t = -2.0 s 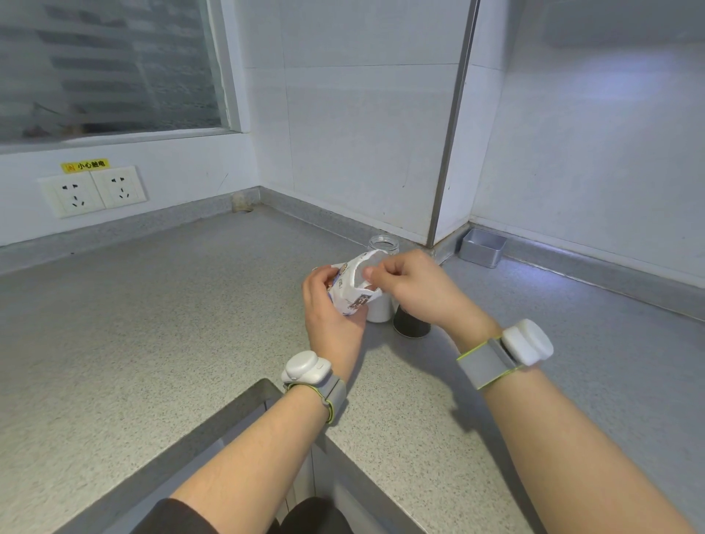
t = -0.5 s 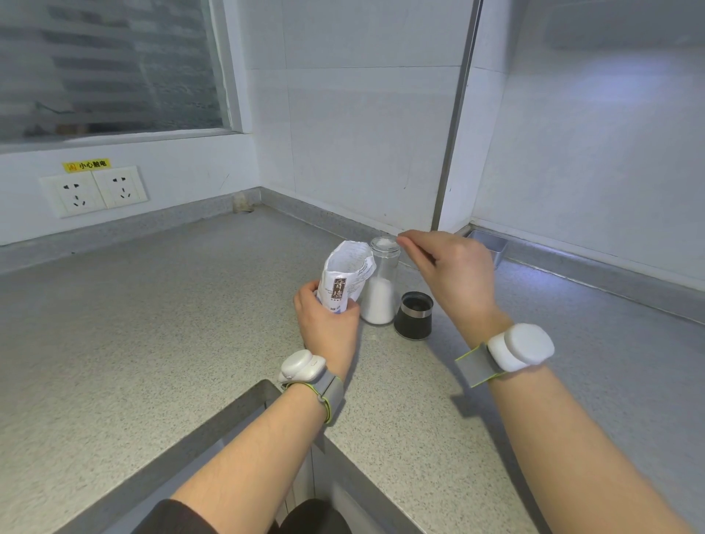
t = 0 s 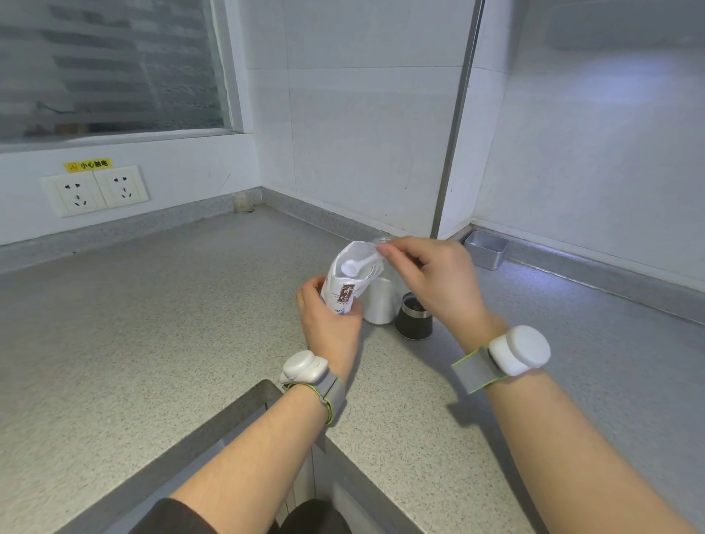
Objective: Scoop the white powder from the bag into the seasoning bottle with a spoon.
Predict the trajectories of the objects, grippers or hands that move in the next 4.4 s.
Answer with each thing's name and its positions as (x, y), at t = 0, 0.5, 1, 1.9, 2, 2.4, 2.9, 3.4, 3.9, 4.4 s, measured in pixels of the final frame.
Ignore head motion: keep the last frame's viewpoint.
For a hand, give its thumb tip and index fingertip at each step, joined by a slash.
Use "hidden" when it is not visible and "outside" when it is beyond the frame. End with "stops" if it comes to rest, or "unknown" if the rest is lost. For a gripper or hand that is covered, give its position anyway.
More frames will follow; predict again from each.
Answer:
small white plastic spoon: (366, 261) (363, 282) (368, 264) (403, 241) (399, 242) (393, 235) (383, 255) (374, 272) (394, 241) (405, 240)
left hand: (353, 300)/(329, 280) (361, 302)/(339, 274) (358, 300)/(332, 284) (354, 300)/(328, 288) (355, 301)/(328, 288) (353, 301)/(326, 286) (370, 297)/(343, 270) (362, 300)/(336, 277) (358, 301)/(329, 285) (356, 301)/(327, 286)
right hand: (383, 244)/(382, 251) (365, 272)/(392, 293) (393, 249)/(386, 268) (430, 225)/(423, 249) (416, 227)/(418, 247) (414, 226)/(409, 229) (366, 277)/(382, 294) (387, 258)/(393, 282) (425, 239)/(412, 250) (433, 222)/(424, 253)

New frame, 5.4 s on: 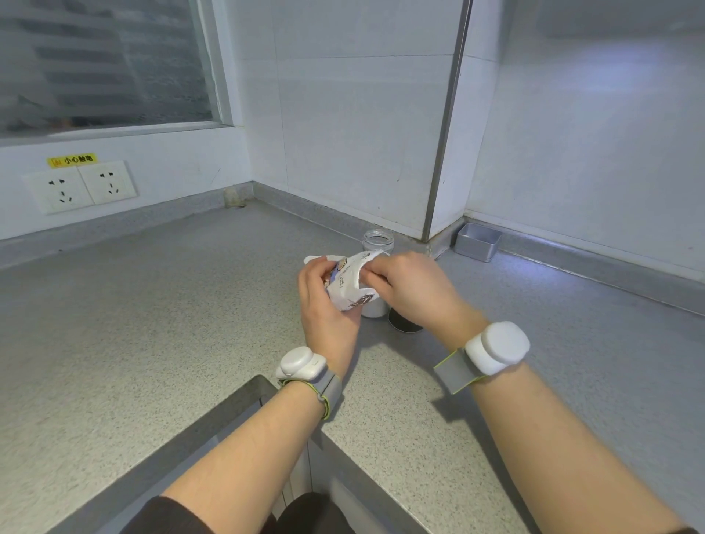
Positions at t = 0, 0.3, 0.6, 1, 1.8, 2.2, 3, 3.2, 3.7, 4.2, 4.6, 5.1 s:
white powder bag: (349, 280) (350, 280) (347, 276) (342, 269) (341, 270) (345, 273) (352, 280) (349, 275) (342, 271) (340, 269) (341, 270) (348, 277)
small white plastic spoon: (372, 267) (364, 278) (363, 262) (389, 230) (382, 232) (360, 260) (365, 265) (367, 267) (389, 232) (397, 234) (384, 234) hidden
left hand: (362, 293)/(335, 264) (363, 294)/(337, 265) (352, 295)/(325, 275) (348, 293)/(320, 280) (344, 296)/(319, 280) (352, 292)/(325, 266) (360, 295)/(339, 265) (355, 293)/(334, 268) (345, 290)/(321, 276) (346, 291)/(319, 277) (346, 291)/(319, 277) (366, 291)/(337, 263)
right hand: (359, 267)/(370, 291) (365, 263)/(365, 288) (385, 240)/(377, 260) (421, 227)/(408, 241) (393, 230)/(390, 230) (371, 244)/(371, 249) (369, 271)/(381, 296) (376, 248)/(375, 270) (420, 228)/(408, 241) (426, 218)/(415, 243) (393, 224)/(394, 226) (365, 258)/(370, 269)

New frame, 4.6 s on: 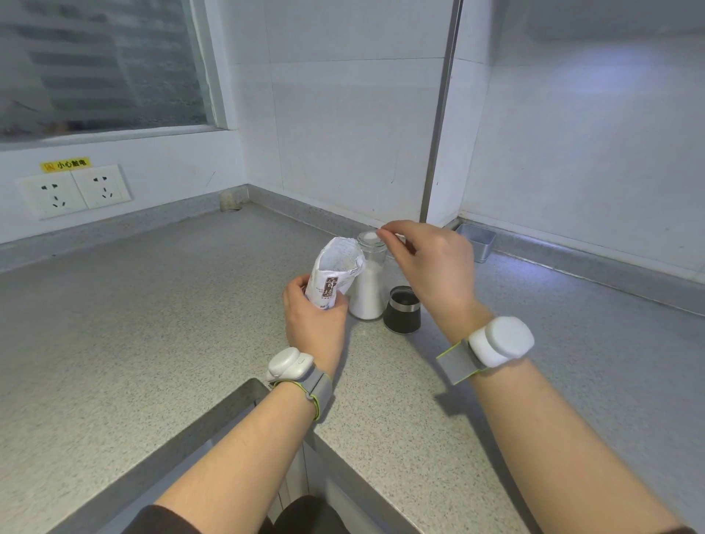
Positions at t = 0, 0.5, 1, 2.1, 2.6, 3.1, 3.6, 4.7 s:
white powder bag: (335, 272) (341, 279) (345, 283) (333, 272) (333, 273) (340, 280) (350, 284) (332, 272)
small white plastic spoon: (376, 236) hidden hidden (395, 235) (376, 236) (356, 270) hidden (395, 232)
left hand: (340, 293)/(313, 279) (359, 293)/(330, 265) (358, 295)/(335, 266) (337, 292)/(313, 279) (338, 292)/(312, 278) (356, 292)/(327, 266) (362, 298)/(340, 265) (336, 289)/(311, 281)
right hand: (385, 226)/(386, 228) (357, 260)/(362, 271) (360, 275)/(384, 288) (426, 230)/(411, 241) (386, 230)/(385, 233) (361, 255)/(363, 265) (367, 289)/(383, 300) (425, 230)/(409, 239)

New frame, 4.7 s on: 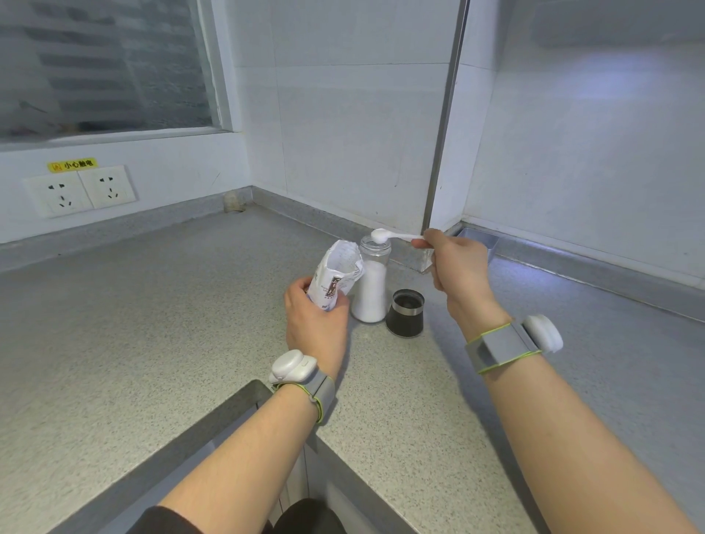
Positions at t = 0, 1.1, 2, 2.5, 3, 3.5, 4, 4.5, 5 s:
white powder bag: (336, 274) (337, 277) (347, 282) (338, 275) (340, 275) (341, 275) (339, 276) (353, 289) (342, 279)
small white plastic spoon: (399, 236) (356, 258) (364, 275) (380, 249) (398, 240) (374, 240) (356, 262) (361, 265) (365, 268)
left hand: (340, 291)/(314, 283) (343, 293)/(316, 274) (360, 295)/(333, 268) (344, 291)/(319, 282) (345, 293)/(320, 283) (344, 295)/(320, 284) (344, 292)/(319, 278) (367, 300)/(347, 267) (346, 291)/(326, 276)
right hand: (429, 233)/(413, 243) (378, 239)/(376, 244) (371, 260)/(367, 281) (410, 237)/(397, 253) (432, 232)/(413, 243) (384, 235)/(382, 240) (374, 241)/(373, 246) (373, 295)/(382, 305) (382, 247)/(375, 269)

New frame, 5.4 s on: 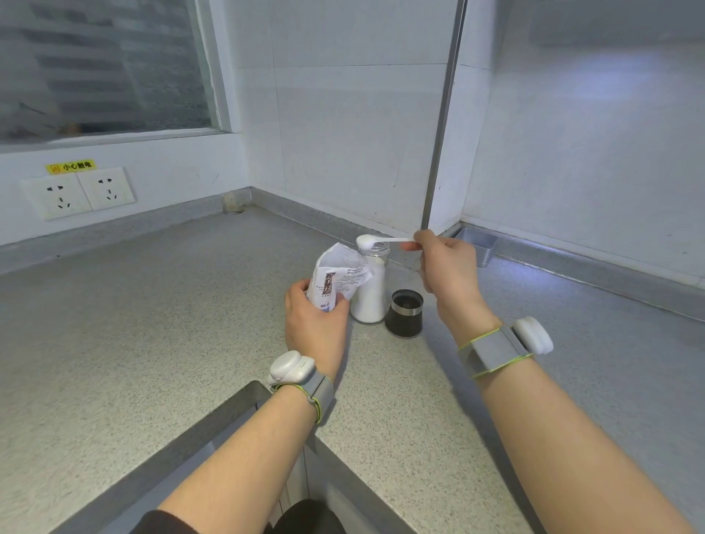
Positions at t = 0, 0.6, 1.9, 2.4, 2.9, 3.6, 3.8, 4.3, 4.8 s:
white powder bag: (336, 276) (339, 276) (347, 287) (337, 276) (336, 275) (336, 276) (341, 278) (355, 290) (343, 278)
small white plastic spoon: (388, 240) (379, 240) hidden (373, 252) (397, 237) (371, 240) (356, 267) (362, 269) (368, 270)
left hand: (341, 294)/(318, 286) (341, 296)/(316, 285) (360, 298)/(337, 269) (342, 293)/(317, 280) (342, 294)/(317, 282) (341, 295)/(315, 281) (344, 294)/(322, 273) (368, 302)/(348, 272) (352, 294)/(330, 274)
right hand: (418, 237)/(403, 247) (392, 232)/(392, 242) (365, 280)/(369, 301) (400, 239)/(391, 255) (428, 231)/(412, 247) (394, 229)/(393, 233) (369, 252)/(369, 256) (371, 296)/(372, 307) (378, 257)/(377, 279)

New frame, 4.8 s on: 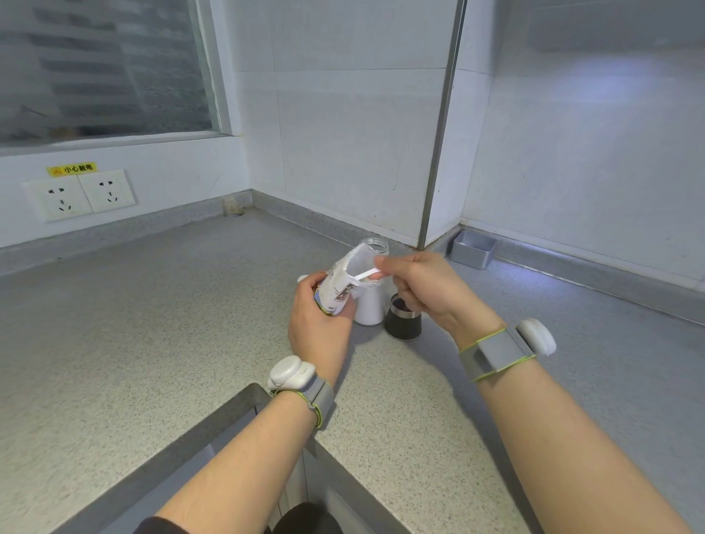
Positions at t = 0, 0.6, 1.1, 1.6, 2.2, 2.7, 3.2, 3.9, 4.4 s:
white powder bag: (343, 281) (333, 277) (333, 277) (333, 275) (357, 292) (351, 282) (342, 274) (339, 273) (337, 272)
small white plastic spoon: (367, 273) (388, 244) (393, 242) (378, 236) (376, 254) (375, 269) (390, 241) (381, 243) (381, 228)
left hand: (351, 297)/(330, 277) (337, 297)/(316, 290) (338, 296)/(317, 288) (340, 295)/(317, 285) (369, 308)/(355, 271) (360, 294)/(342, 272) (349, 296)/(322, 280) stops
right hand: (377, 260)/(377, 282) (415, 241)/(404, 252) (417, 225)/(410, 245) (399, 230)/(395, 234) (374, 296)/(379, 307) (382, 250)/(376, 274) (421, 233)/(407, 248) (395, 241)/(391, 245) (413, 223)/(405, 226)

